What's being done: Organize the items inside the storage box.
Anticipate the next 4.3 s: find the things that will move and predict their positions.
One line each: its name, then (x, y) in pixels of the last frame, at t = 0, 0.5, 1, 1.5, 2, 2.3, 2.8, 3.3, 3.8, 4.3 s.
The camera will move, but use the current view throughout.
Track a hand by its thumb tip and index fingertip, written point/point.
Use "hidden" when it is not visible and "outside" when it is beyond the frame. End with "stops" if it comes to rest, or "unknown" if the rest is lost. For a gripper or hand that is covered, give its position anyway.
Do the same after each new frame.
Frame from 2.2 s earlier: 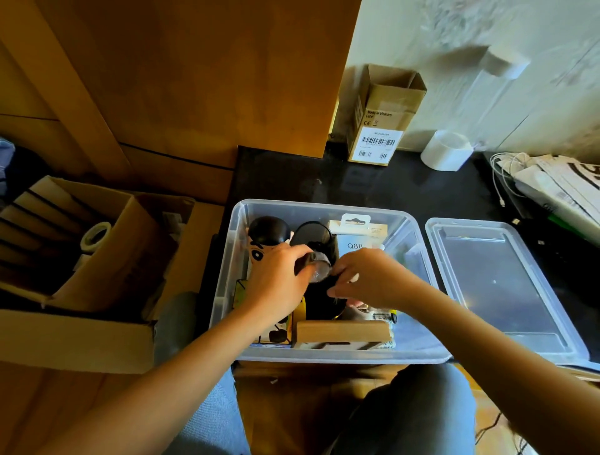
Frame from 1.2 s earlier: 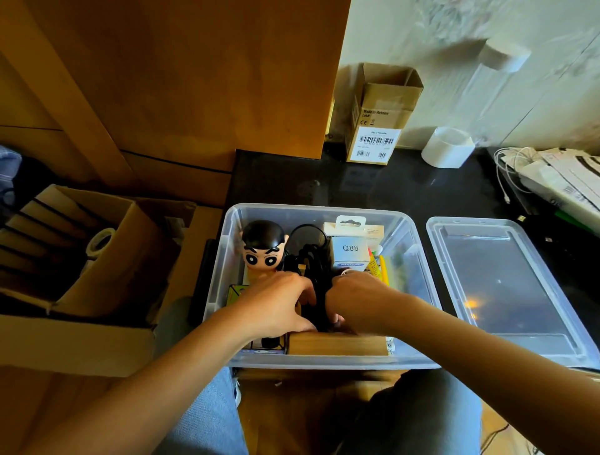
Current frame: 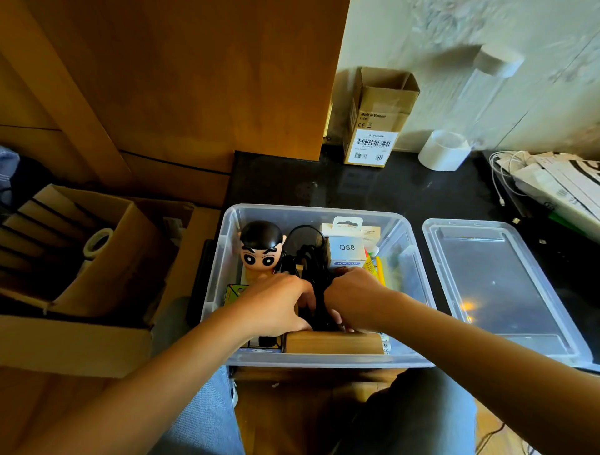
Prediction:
small yellow and red packet: (370, 265) (370, 265) (369, 264) (381, 252) (374, 298) (360, 309) (356, 312) (355, 315) (354, 319) hidden
white handheld mini fan: (348, 309) (348, 309) (362, 298) (361, 297) (362, 295) (358, 294) (357, 293) (358, 293) stops
left hand: (314, 323)/(318, 305) (344, 317)/(347, 303) (350, 315)/(345, 312) (349, 314)/(343, 307) (367, 312)/(334, 282) (353, 308)/(333, 287) (360, 315)/(337, 300) (357, 319)/(341, 309) (351, 323)/(340, 308) (354, 319)/(338, 305)
right hand: (332, 307)/(334, 308) (379, 265)/(374, 267) (367, 256)/(366, 247) (377, 253)/(392, 255) (366, 303)/(376, 305) (362, 301)/(369, 302) (363, 322)/(369, 315) (363, 328)/(364, 319) (368, 304)/(370, 309) (350, 310)/(351, 310)

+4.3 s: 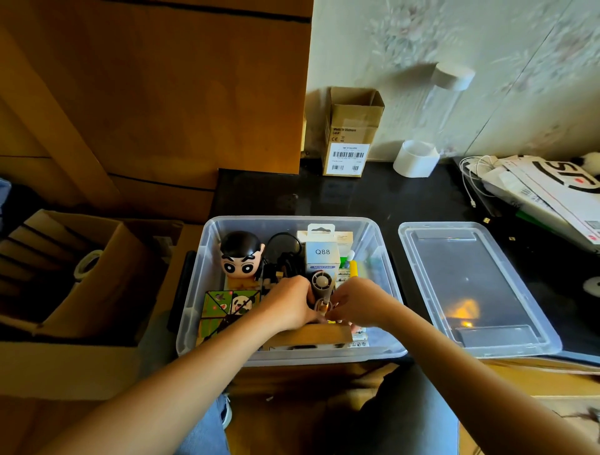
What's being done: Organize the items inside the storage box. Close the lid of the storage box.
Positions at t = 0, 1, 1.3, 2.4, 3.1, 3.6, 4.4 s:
clear plastic storage box: (293, 290) (293, 290) (293, 290) (296, 299) (303, 279) (304, 285) (304, 285)
clear plastic lid: (473, 284) (473, 284) (473, 284) (473, 284) (473, 284) (473, 284) (497, 273)
white handheld mini fan: (322, 292) (328, 281) stops
left hand: (330, 318)/(316, 307) (313, 289)/(305, 276) (240, 249)/(240, 239) (200, 271)/(202, 249) (216, 245)/(218, 227) (355, 234)/(378, 237) (497, 348)/(511, 305)
right hand: (326, 310)/(329, 310) (355, 284)/(352, 274) (350, 283)/(351, 278) (379, 279)/(377, 275) (385, 254)/(380, 261) (487, 306)/(483, 308) (535, 316)/(519, 328)

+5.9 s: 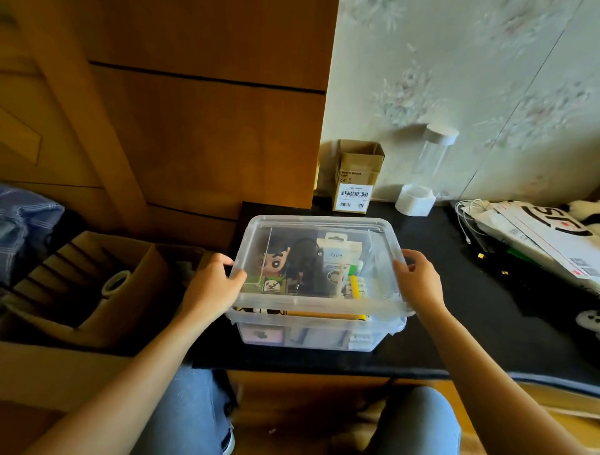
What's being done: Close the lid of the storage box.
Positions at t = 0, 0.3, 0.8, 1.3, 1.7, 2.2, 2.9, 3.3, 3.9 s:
clear plastic lid: (321, 264) (317, 269) (315, 277) stops
left hand: (242, 265)/(230, 262) (238, 267)/(223, 268) (238, 273)/(225, 280) (241, 268)/(228, 276) (268, 248)/(255, 226) (243, 242)/(214, 232) (247, 261)/(237, 253) (248, 258)/(231, 249) (234, 254)/(232, 243)
right hand: (396, 256)/(399, 249) (389, 264)/(393, 256) (390, 270)/(397, 260) (388, 268)/(389, 262) (358, 251)/(370, 231) (384, 248)/(400, 234) (386, 274)/(384, 283) (385, 273)/(393, 279) (382, 274)/(384, 262)

